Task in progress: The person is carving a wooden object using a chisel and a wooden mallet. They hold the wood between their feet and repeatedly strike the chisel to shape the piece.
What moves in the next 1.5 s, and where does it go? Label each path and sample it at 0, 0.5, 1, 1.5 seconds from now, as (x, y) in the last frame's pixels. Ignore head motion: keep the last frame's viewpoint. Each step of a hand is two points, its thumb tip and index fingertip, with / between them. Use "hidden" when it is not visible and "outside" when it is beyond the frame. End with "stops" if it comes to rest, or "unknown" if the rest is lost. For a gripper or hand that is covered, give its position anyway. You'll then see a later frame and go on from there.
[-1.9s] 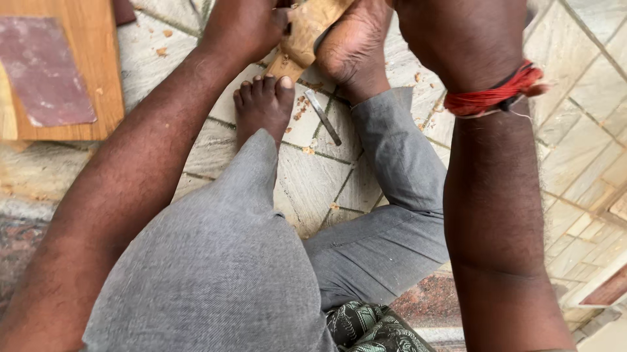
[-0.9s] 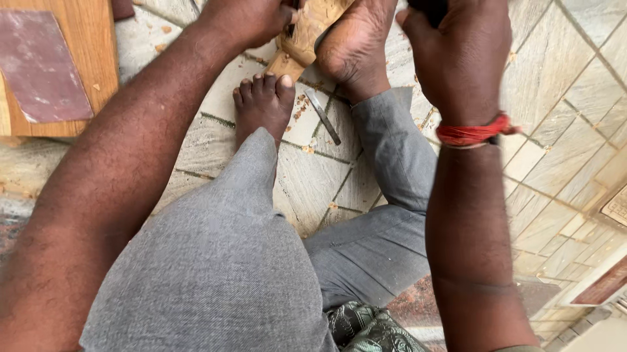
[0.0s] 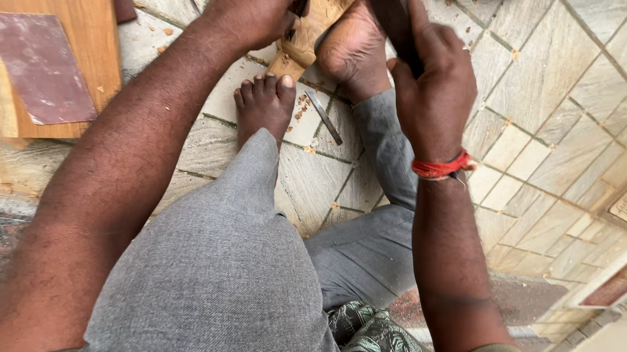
dark wooden mallet: (396, 25) (457, 81) (452, 85) (459, 87)
thin dark metal chisel: (228, 30) (194, 32) (173, 88) hidden
narrow grey metal chisel: hidden (183, 2) (183, 2) outside
right hand: (397, 61)/(421, 0) (437, 104)/(444, 87) (433, 104)/(439, 91) (457, 104)/(441, 102)

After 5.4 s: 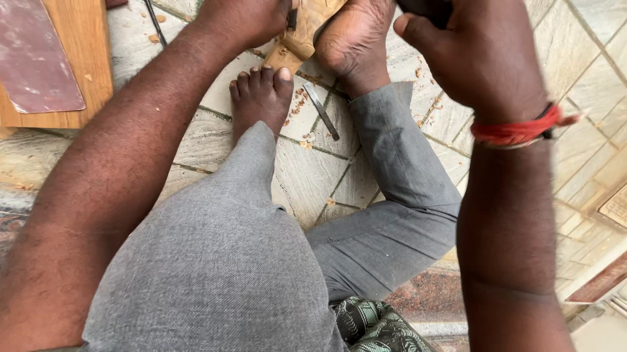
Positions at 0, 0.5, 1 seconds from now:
dark wooden mallet: (423, 8) (410, 30) (435, 85)
narrow grey metal chisel: (293, 18) (282, 9) (270, 0)
right hand: (404, 23)/(424, 13) (404, 75)/outside (414, 125)/(433, 99)

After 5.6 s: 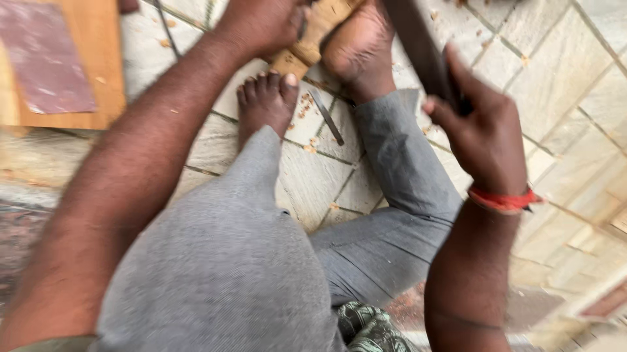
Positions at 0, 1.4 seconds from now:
dark wooden mallet: (421, 49) (458, 95)
left hand: (307, 10)/(307, 4) (332, 119)/(329, 111)
right hand: (427, 105)/(456, 47) (428, 130)/(432, 131)

